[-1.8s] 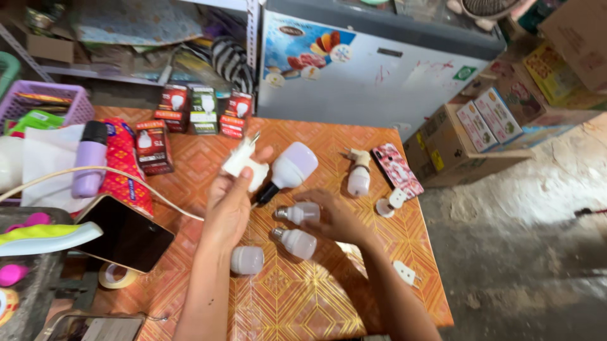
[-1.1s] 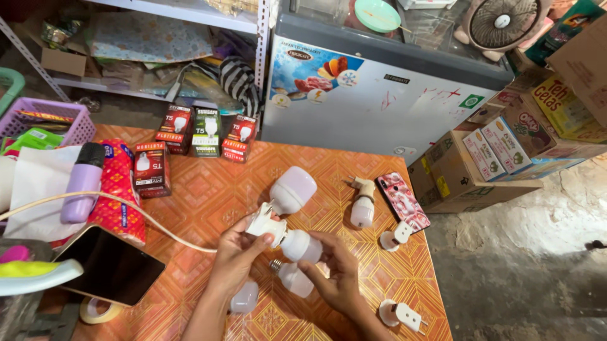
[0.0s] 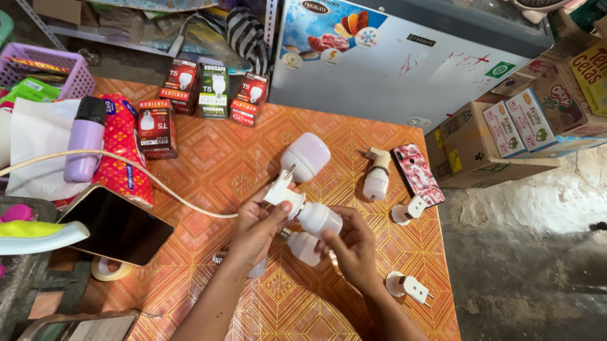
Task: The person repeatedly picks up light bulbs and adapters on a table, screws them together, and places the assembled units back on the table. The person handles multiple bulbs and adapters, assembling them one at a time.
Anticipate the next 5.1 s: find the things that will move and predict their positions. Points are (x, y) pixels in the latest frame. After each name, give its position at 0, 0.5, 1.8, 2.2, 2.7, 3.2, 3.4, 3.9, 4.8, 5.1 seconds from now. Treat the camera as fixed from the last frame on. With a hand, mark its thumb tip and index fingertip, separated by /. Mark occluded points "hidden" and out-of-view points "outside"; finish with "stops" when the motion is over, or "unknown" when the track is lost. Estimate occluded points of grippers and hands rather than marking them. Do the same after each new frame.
white plug-in bulb adapter: (285, 195) (287, 196) (285, 198) (287, 200) (291, 206) (282, 210) (285, 214) (365, 163) (341, 170) (341, 170)
small white LED bulb: (319, 220) (315, 227) (317, 226) (318, 230) (318, 237) (307, 244) (304, 250) (364, 197) (351, 195) (351, 195)
small white LED bulb: (303, 247) (303, 247) (303, 247) (303, 247) (303, 247) (303, 247) (303, 247) (303, 247) (409, 250) (451, 252)
left hand: (287, 203)/(289, 183) (289, 205)/(296, 190) (288, 204)/(295, 184) (289, 207)/(295, 188) (290, 217)/(300, 193) (282, 223)/(287, 196) (284, 222)/(292, 196) (265, 194)/(270, 170) (374, 283)/(371, 273) (410, 295)/(412, 264)
right hand: (326, 231)/(326, 211) (333, 224)/(319, 218) (322, 241)/(326, 207) (315, 244)/(324, 214) (334, 221)/(307, 234) (329, 240)/(301, 241) (323, 245)/(295, 250) (355, 208)/(364, 192) (334, 270)/(345, 239) (445, 271)/(479, 242)

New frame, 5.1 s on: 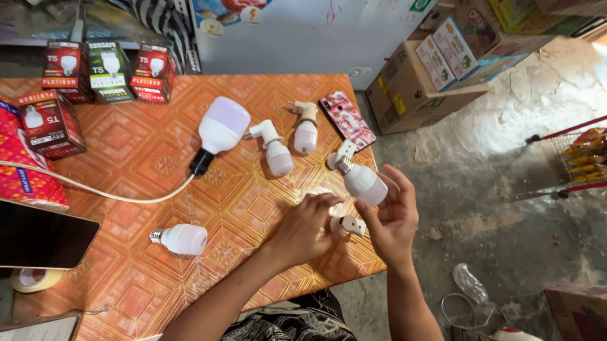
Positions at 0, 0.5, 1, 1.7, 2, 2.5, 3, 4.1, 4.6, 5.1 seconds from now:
small white LED bulb: (363, 183) (337, 171) (235, 170) (244, 174) (255, 181) (245, 177) (243, 177) (247, 210) (275, 180) (273, 183)
white plug-in bulb adapter: (348, 225) (282, 170) (201, 155) (208, 157) (216, 162) (209, 157) (210, 159) (216, 183) (250, 159) (250, 162)
left hand: (339, 232)/(336, 203) (291, 185)/(281, 164) (191, 154)/(187, 137) (198, 157)/(195, 140) (205, 161)/(202, 142) (197, 156)/(196, 138) (197, 157)/(196, 140) (198, 187)/(207, 159) (85, 165)/(94, 137) (74, 165)/(83, 136)
right hand: (359, 201)/(384, 168) (352, 187)/(345, 152) (240, 191)/(246, 163) (249, 188)/(253, 156) (274, 164)/(245, 190) (251, 189)/(252, 166) (243, 194)/(249, 163) (255, 189)/(225, 205) (267, 185)/(272, 169) (237, 203)/(249, 177)

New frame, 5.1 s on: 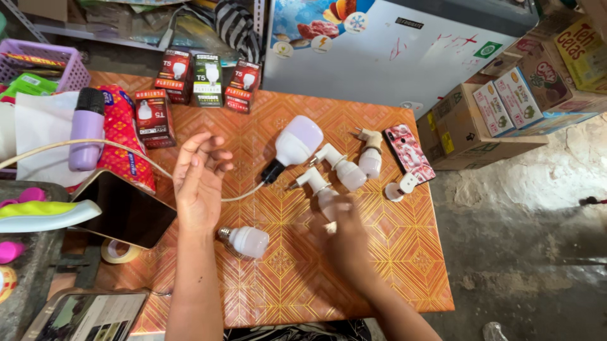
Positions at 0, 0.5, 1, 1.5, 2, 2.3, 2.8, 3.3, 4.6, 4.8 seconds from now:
small white LED bulb: (248, 241) (377, 181) (503, 182) (368, 197) (343, 197) (338, 199) (333, 191) (333, 193) (336, 205) (337, 210)
white plug-in bulb adapter: (402, 187) (402, 187) (410, 185) (306, 170) (306, 177) (307, 178) (301, 171) (302, 172) (308, 183) (312, 188)
left hand: (197, 158)/(205, 135) (303, 154)/(305, 142) (428, 197)/(422, 175) (318, 171)/(314, 151) (311, 178)/(310, 154) (309, 176)/(305, 149) (301, 172)/(299, 150) (303, 172)/(301, 151) (310, 187)/(306, 166) (312, 195)/(309, 172)
right hand: (310, 216)/(324, 195) (367, 194)/(391, 173) (492, 188)/(523, 180) (367, 212)/(381, 183) (348, 205)/(350, 186) (342, 211)/(337, 192) (333, 212)/(347, 183) (330, 214)/(345, 188) (335, 222)/(340, 193) (341, 215)/(328, 199)

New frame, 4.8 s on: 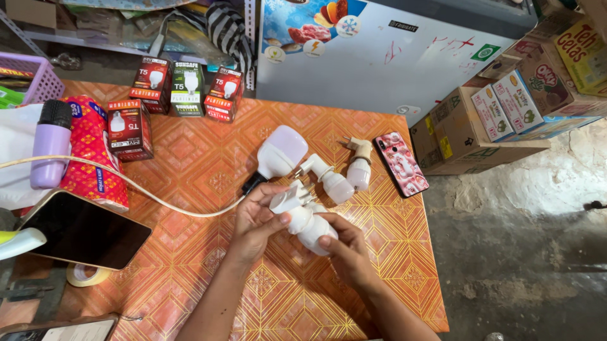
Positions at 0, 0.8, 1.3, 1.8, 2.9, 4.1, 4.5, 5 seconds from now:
small white LED bulb: (317, 234) (301, 271) (274, 276) (293, 282) stops
white plug-in bulb adapter: (292, 206) (281, 233) (249, 255) (267, 251) stops
large white LED bulb: (281, 152) (281, 152) (281, 152) (281, 152) (287, 272) (266, 281) (270, 277) (270, 283)
black bulb socket with white cord: (254, 183) (254, 183) (254, 183) (254, 183) (238, 251) (210, 266) (208, 269) (207, 275)
left hand: (289, 217)/(287, 191) (254, 219)/(269, 192) (174, 274)/(173, 263) outside/(161, 330) (188, 283)/(211, 246) (175, 291)/(186, 265) (175, 291)/(186, 266) (181, 291)/(189, 268)
right hand: (322, 238)/(310, 219) (310, 266)/(278, 259) (265, 283)/(274, 255) (278, 193)/(281, 160) (274, 306)/(267, 258) outside/(280, 323) (281, 305)/(272, 261) (291, 283)/(266, 261)

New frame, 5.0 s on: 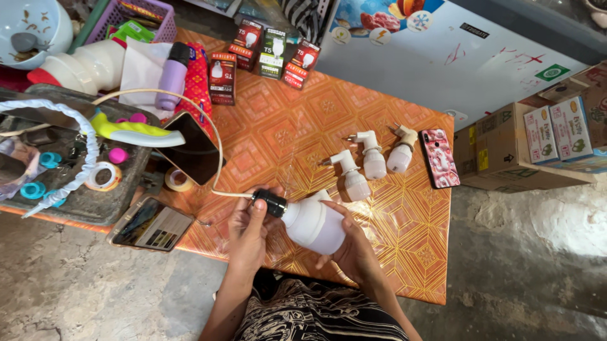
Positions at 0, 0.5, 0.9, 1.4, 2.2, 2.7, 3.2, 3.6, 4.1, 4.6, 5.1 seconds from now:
small white LED bulb: (336, 227) (336, 227) (336, 227) (336, 227) (336, 227) (329, 214) (325, 218) (341, 239) (342, 239) (341, 242) (321, 251)
white plug-in bulb adapter: (320, 196) (320, 196) (320, 196) (320, 196) (331, 209) (298, 210) (290, 217) (308, 231) (305, 232) (305, 237) (286, 244)
large white LED bulb: (314, 226) (320, 226) (330, 230) (386, 235) (388, 234) (401, 225) (401, 219) stops
black bulb socket with white cord: (269, 203) (275, 204) (271, 205) (304, 171) stops
left hand: (261, 201)/(265, 188) (266, 204)/(269, 190) (266, 199)/(265, 195) (292, 175)/(297, 172) (330, 211)/(340, 192) (298, 217)/(300, 197) (288, 225)/(290, 205) (304, 239)/(308, 219) (303, 241)/(306, 222) (305, 251)/(309, 227) (284, 239)/(291, 232)
right hand: (346, 219)/(324, 201) (353, 220)/(327, 202) (335, 265)/(340, 266) (382, 253)/(399, 228) (382, 253)/(397, 223) (392, 231)/(406, 210) (399, 225)/(412, 209) (356, 236)/(350, 219) (344, 257)/(349, 227) (344, 253)/(340, 228) (319, 274)/(326, 276)

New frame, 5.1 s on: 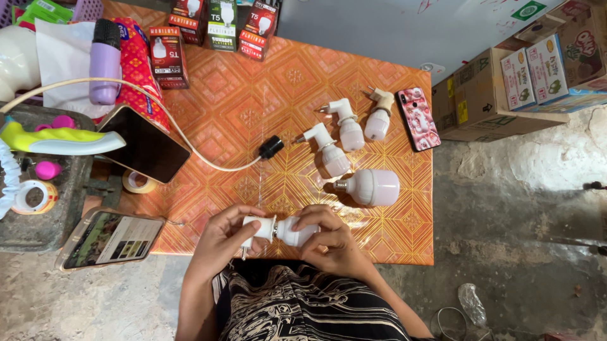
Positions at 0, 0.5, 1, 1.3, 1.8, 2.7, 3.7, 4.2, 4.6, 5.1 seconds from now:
small white LED bulb: (335, 160) (335, 160) (335, 160) (335, 160) (329, 160) (302, 208) (302, 202) (305, 204) (301, 211) (298, 207)
small white LED bulb: (297, 231) (288, 246) (315, 225) (309, 204) (300, 199) stops
white plug-in bulb adapter: (318, 134) (318, 134) (318, 134) (318, 134) (314, 137) (284, 174) (266, 188) (269, 191) (264, 194) (243, 191)
white plug-in bulb adapter: (260, 229) (257, 240) (262, 205) (242, 131) (238, 116) (228, 117) stops
left hand: (257, 224)/(264, 216) (258, 224)/(261, 235) (261, 192)/(267, 192) (248, 136)/(230, 121) (241, 123)/(230, 97) (267, 164)/(296, 163) (255, 186)/(270, 171) (263, 193)/(268, 180) (263, 194)/(262, 183) (241, 184)/(235, 180)
right hand: (297, 255)/(305, 257) (298, 270)/(309, 269) (330, 249)/(327, 248) (305, 220)/(306, 212) (324, 178)/(332, 158) (317, 196)/(290, 201) (319, 202)/(304, 184) (321, 203)/(310, 194) (304, 215)/(303, 196) (296, 220)/(300, 206)

